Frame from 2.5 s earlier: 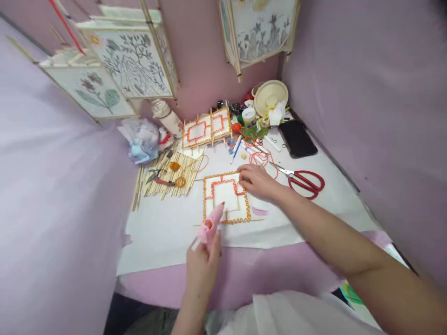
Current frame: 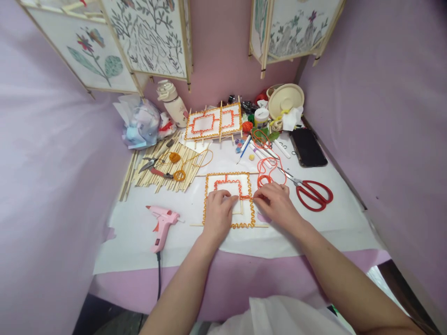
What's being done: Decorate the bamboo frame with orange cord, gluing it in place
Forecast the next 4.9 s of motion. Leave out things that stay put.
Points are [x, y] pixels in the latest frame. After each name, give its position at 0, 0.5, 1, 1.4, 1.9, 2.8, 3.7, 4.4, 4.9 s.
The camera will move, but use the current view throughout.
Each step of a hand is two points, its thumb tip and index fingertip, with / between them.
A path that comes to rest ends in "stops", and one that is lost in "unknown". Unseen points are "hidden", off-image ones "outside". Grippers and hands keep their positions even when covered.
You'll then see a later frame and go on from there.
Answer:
orange cord: [266, 174] [267, 173] [267, 173] [267, 173] [269, 176] [274, 171] [269, 166] stops
left hand: [231, 202]/[239, 198] [226, 205]/[235, 191] [227, 206]/[236, 191] [227, 206]/[236, 192] [251, 211]/[255, 195] [234, 187]/[236, 190] [226, 192]/[228, 197] [238, 202]/[241, 200] [237, 200]/[240, 203]
right hand: [256, 198]/[256, 201] [257, 197]/[256, 201] [258, 196]/[257, 199] [262, 197]/[259, 197] [254, 204]/[254, 208] [246, 198]/[243, 198] [245, 199]/[245, 202] stops

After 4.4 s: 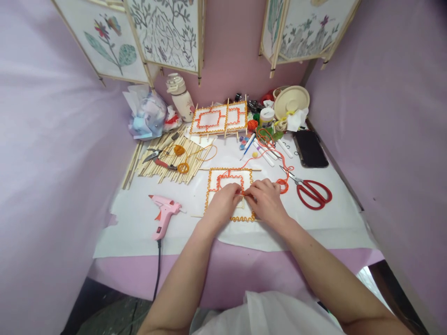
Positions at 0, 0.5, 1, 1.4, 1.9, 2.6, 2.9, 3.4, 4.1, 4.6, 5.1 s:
orange cord: [273, 162] [273, 162] [274, 163] [274, 163] [274, 164] [274, 163] [280, 167] [250, 169] [273, 173] stops
left hand: [240, 196]/[242, 194] [239, 194]/[241, 197] [239, 195]/[241, 198] [239, 195]/[241, 197] [238, 195]/[240, 198] [235, 196]/[241, 194] [241, 201]/[245, 203] [237, 202]/[244, 202] [230, 202]/[239, 206] [232, 200]/[243, 200] [233, 200]/[244, 200]
right hand: [246, 195]/[245, 197] [248, 196]/[245, 197] [246, 195]/[244, 197] [247, 193]/[246, 194] [247, 191]/[248, 188] [254, 188]/[249, 185] [239, 184]/[222, 185] [265, 180]/[259, 181] [247, 202]/[245, 202] [254, 195]/[252, 197] [259, 193]/[257, 197]

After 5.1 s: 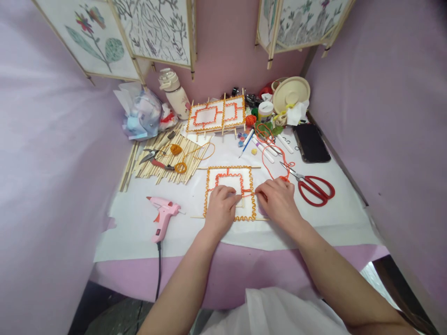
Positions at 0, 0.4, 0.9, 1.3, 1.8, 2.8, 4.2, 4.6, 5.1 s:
left hand: [233, 199]/[243, 199] [233, 200]/[243, 198] [233, 199]/[243, 198] [241, 207]/[246, 203] [264, 207]/[251, 203] [230, 202]/[228, 201] [239, 198]/[241, 200] [237, 198]/[238, 199] [234, 199]/[241, 194]
right hand: [259, 191]/[257, 195] [261, 192]/[259, 195] [261, 192]/[258, 195] [257, 198]/[255, 197] [251, 199]/[254, 194] [249, 199]/[244, 199] stops

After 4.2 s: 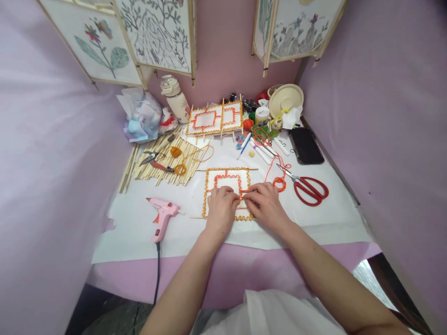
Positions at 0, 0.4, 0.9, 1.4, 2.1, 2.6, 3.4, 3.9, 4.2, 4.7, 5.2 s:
left hand: [238, 199]/[239, 200] [235, 199]/[237, 199] [233, 199]/[239, 194] [233, 200]/[240, 195] [234, 201]/[241, 198] [231, 200]/[239, 191] [231, 200]/[239, 193] [231, 201]/[241, 197] [230, 201]/[239, 196] [238, 200]/[238, 199] [236, 199]/[236, 200]

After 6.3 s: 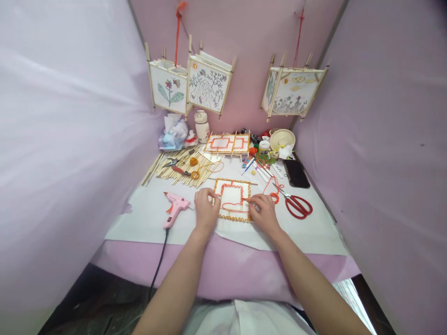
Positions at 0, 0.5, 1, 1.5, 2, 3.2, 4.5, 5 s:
orange cord: [270, 188] [270, 190] [269, 193] [249, 191] [255, 191] [249, 188] [254, 193] [250, 191]
left hand: [214, 198]/[215, 198] [212, 202]/[215, 194] [216, 206]/[219, 201] [232, 218]/[230, 219] [246, 211]/[247, 207] [249, 222]/[245, 217] [183, 211]/[169, 203] [184, 205]/[177, 212]
right hand: [252, 205]/[247, 202] [247, 213]/[246, 212] [251, 206]/[250, 208] [255, 185]/[255, 187] [262, 186]/[261, 188] [256, 178]/[256, 180] [261, 189]/[252, 185] [254, 187]/[253, 190]

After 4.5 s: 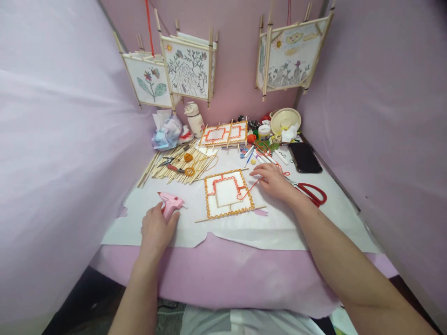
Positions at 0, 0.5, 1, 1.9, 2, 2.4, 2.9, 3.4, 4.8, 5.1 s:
pink hot glue gun: [170, 204] [169, 203] [208, 206] [218, 203] [219, 203] [219, 203] [217, 202] [220, 201] stops
left hand: [175, 211]/[161, 203] [175, 205]/[170, 212] [208, 209]/[217, 219] [224, 206]/[225, 220] [224, 207]/[226, 220] [225, 208]/[226, 221] [222, 206]/[224, 220] [225, 206]/[225, 217] [228, 206]/[227, 222] [228, 207]/[227, 223]
right hand: [261, 179]/[250, 176] [250, 178]/[250, 181] [252, 179]/[249, 182] stops

